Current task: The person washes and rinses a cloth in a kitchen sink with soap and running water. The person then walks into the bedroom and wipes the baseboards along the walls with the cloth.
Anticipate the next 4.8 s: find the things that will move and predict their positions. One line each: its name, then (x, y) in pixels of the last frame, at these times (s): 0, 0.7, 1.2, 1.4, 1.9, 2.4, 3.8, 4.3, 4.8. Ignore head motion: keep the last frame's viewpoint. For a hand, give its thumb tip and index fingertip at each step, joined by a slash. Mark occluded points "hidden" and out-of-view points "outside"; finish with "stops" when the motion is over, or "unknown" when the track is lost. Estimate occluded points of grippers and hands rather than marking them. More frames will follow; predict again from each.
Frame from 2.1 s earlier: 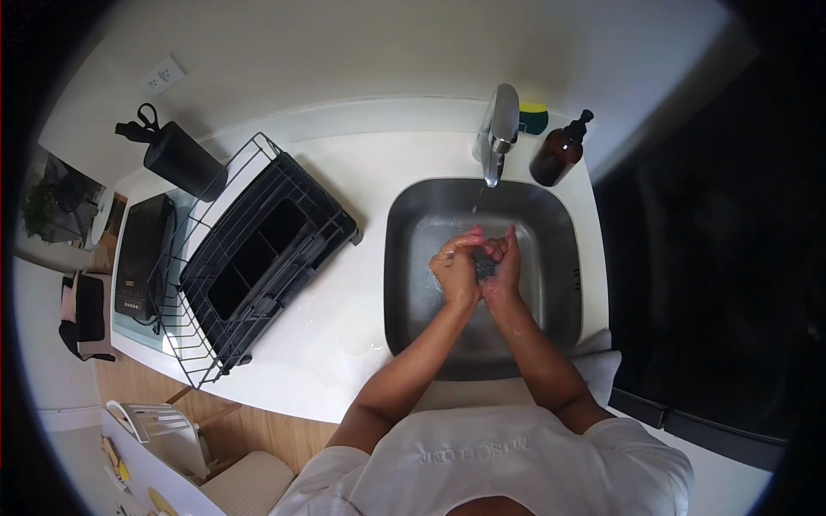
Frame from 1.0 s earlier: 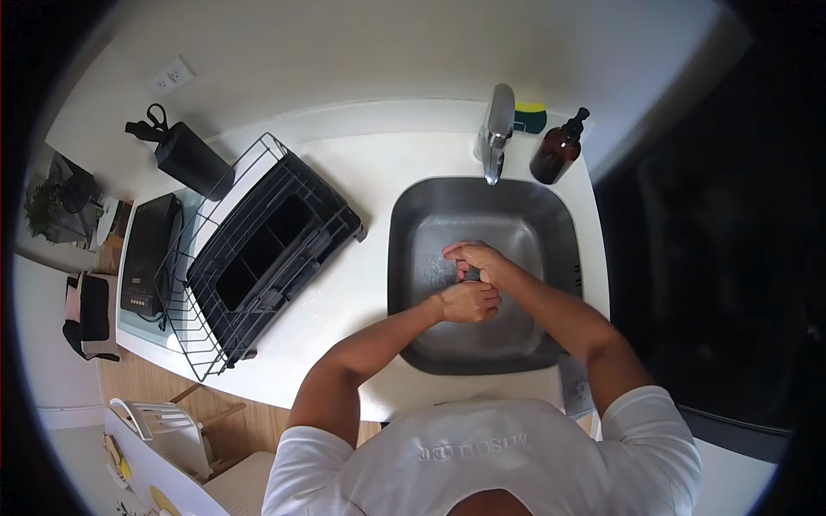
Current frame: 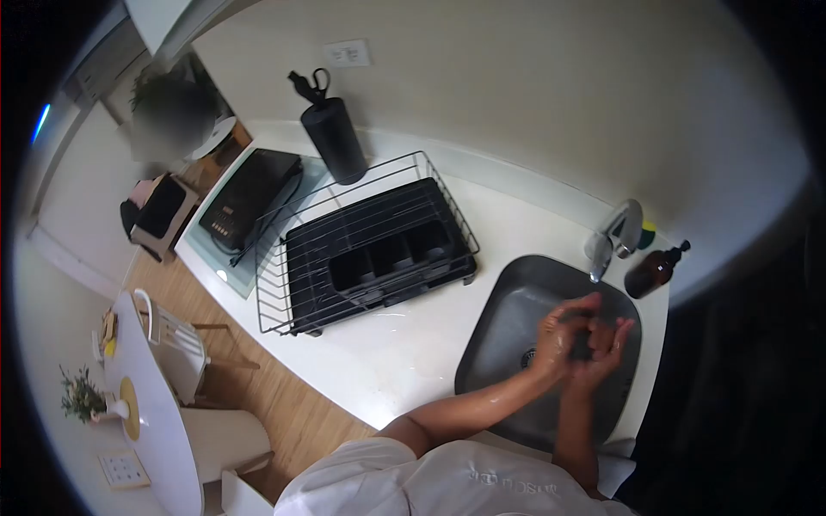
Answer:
gray cleaning cloth: (581, 339) (552, 375) (538, 350) (535, 349) (535, 345) (532, 345) (162, 352) (131, 276) (132, 243)
left hand: (585, 323)/(590, 303) (548, 407)/(559, 399) (541, 370)/(540, 366) (541, 363)/(542, 357) (540, 361)/(545, 352) (538, 366)/(543, 357) (161, 353)/(166, 350) (123, 282)/(125, 281) (124, 246)/(124, 244)
right hand: (617, 326)/(610, 328) (532, 346)/(543, 360) (533, 328)/(531, 333) (535, 323)/(530, 327) (547, 316)/(544, 317) (551, 321)/(549, 318) (154, 342)/(157, 336) (137, 259)/(136, 255) (141, 229)/(140, 229)

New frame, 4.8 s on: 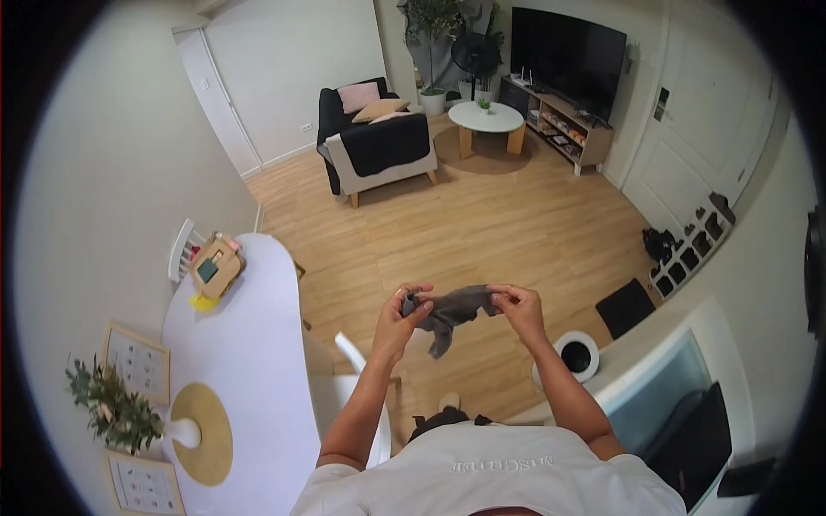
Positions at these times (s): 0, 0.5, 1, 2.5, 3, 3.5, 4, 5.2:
gray cleaning cloth: (453, 310) (434, 209) (362, 116) (262, 120) (257, 103) (226, 116) (206, 133) (195, 200)
left hand: (431, 305)/(426, 290) (407, 206)/(407, 197) (350, 110)/(352, 108) (259, 123)/(260, 119) (241, 122)/(242, 123) (218, 132)/(218, 134) (196, 144)/(196, 146) (199, 207)/(195, 211)
right hand: (495, 296)/(491, 289) (469, 197)/(467, 194) (383, 122)/(379, 125) (263, 119)/(262, 121) (255, 104)/(255, 104) (225, 115)/(224, 116) (205, 135)/(204, 134) (196, 202)/(195, 201)

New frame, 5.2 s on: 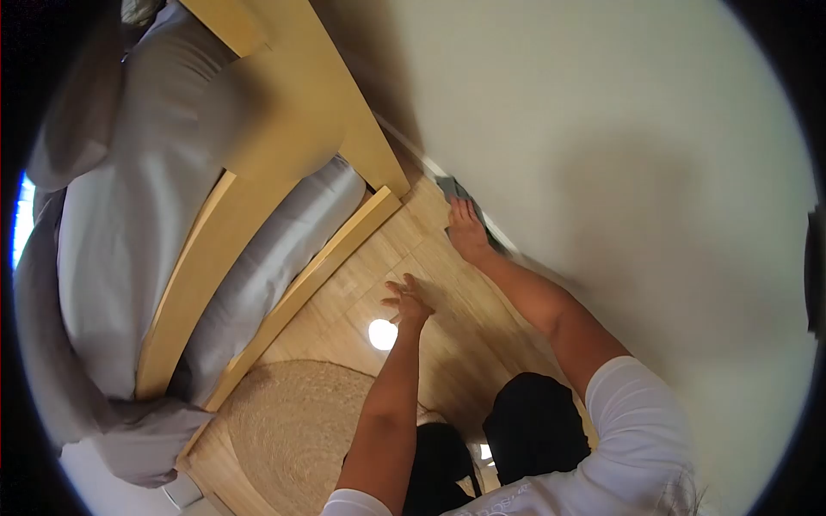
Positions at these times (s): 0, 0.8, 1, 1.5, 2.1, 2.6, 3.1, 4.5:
gray cleaning cloth: (461, 201) (504, 269) (575, 360) (539, 305) (633, 445) (645, 468) (640, 453) hidden
left hand: (437, 309)/(405, 274) (435, 312)/(406, 261) (434, 310)/(404, 260) (433, 307)/(401, 265) (552, 409)/(575, 384) (603, 490)/(635, 474) outside/(632, 500) unknown
right hand: (452, 224)/(453, 204) (516, 288)/(516, 281) (585, 373)/(589, 365) (534, 304)/(534, 297) (631, 455)/(636, 449) (644, 474)/(650, 470) (651, 457)/(653, 453) unknown

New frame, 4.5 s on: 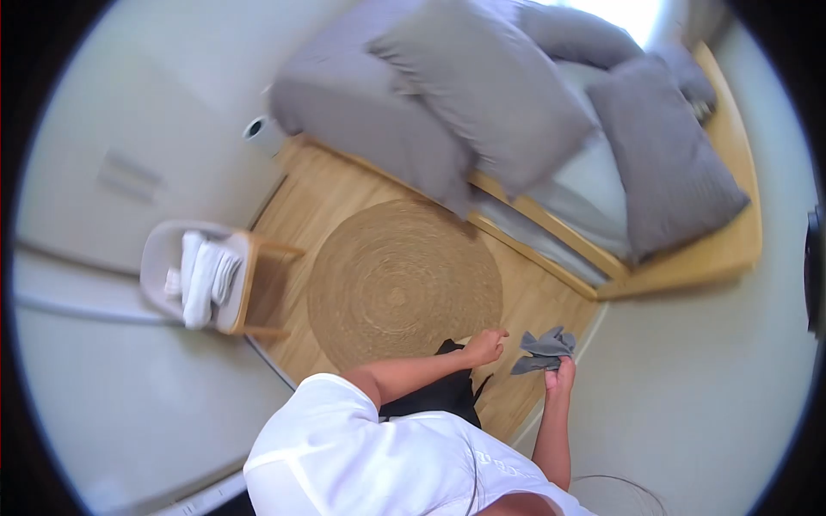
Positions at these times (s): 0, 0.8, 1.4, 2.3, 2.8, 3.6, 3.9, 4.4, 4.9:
gray cleaning cloth: (545, 350) (472, 282) (316, 58) (262, 53) (311, 71) (300, 124) (300, 104) (293, 134) (312, 121)
white round trash bin with black liner: (262, 133) (262, 133) (262, 133) (262, 133) (262, 133) (310, 128) (314, 119) (335, 104) (336, 111)
left hand: (498, 346)/(504, 336) (453, 281)/(451, 272) (302, 66)/(301, 66) (257, 44)/(254, 47) (294, 80)/(289, 82) (322, 119)/(319, 119) (322, 112)/(320, 112) (338, 101)/(339, 101) (336, 108)/(336, 108)
right hand: (558, 349)/(563, 337) (485, 283)/(478, 258) (323, 46)/(316, 52) (263, 49)/(261, 53) (313, 66)/(311, 68) (298, 122)/(298, 125) (298, 103)/(298, 105) (295, 135)/(294, 135) (313, 123)/(311, 123)

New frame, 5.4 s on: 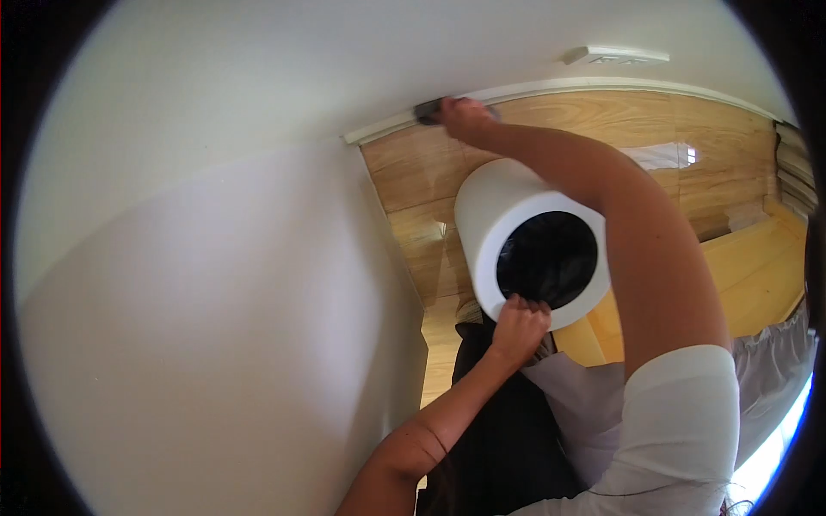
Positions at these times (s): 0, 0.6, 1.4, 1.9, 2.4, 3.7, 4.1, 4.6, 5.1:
gray cleaning cloth: (441, 111) (630, 102) (804, 298) hidden (745, 192) (657, 157) (753, 211) (642, 186) (752, 158)
white round trash bin with black liner: (533, 248) (463, 219) (683, 362) hidden hidden hidden hidden hidden hidden
left hand: (535, 317)/(536, 311) (509, 285)/(506, 273) (716, 299)/(737, 249) (797, 293)/(800, 269) (757, 280)/(753, 266) (762, 278)/(758, 265) (800, 323)/(800, 308) (785, 313)/(785, 297) unknown
right hand: (454, 124)/(445, 109) (635, 118)/(637, 102) (806, 308)/(806, 288) unknown

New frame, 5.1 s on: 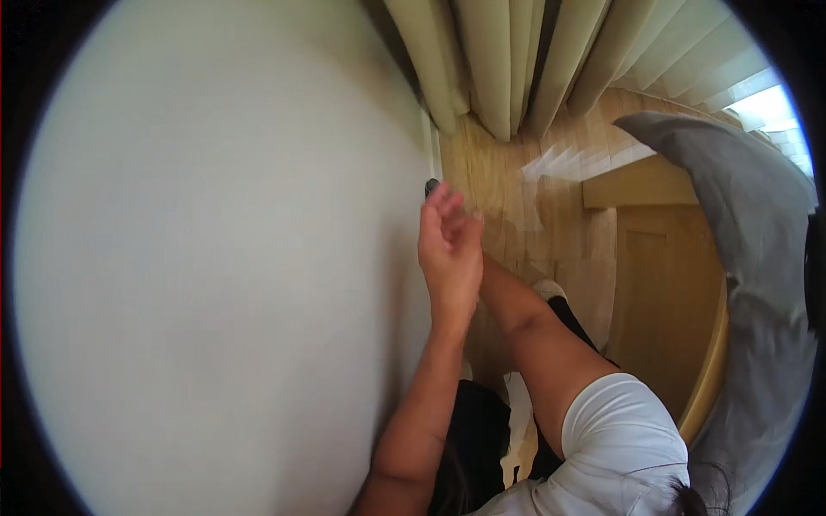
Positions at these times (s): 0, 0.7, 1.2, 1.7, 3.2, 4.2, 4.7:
gray cleaning cloth: (432, 188) (434, 78) (455, 86) (560, 87) (474, 167) outside hidden
beige curtain: (503, 62) (591, 51) (635, 69) (671, 89) (528, 101) stops
left hand: (477, 214)/(451, 188) (574, 70)/(569, 55) (622, 99)/(623, 84) (637, 124)/(636, 104) (596, 147)/(569, 112) outside unknown
right hand: (430, 209)/(430, 196) (434, 90)/(436, 85) (443, 79)/(445, 69) (578, 77)/(579, 71) (465, 193)/(460, 184) (448, 39)/(451, 38) unknown

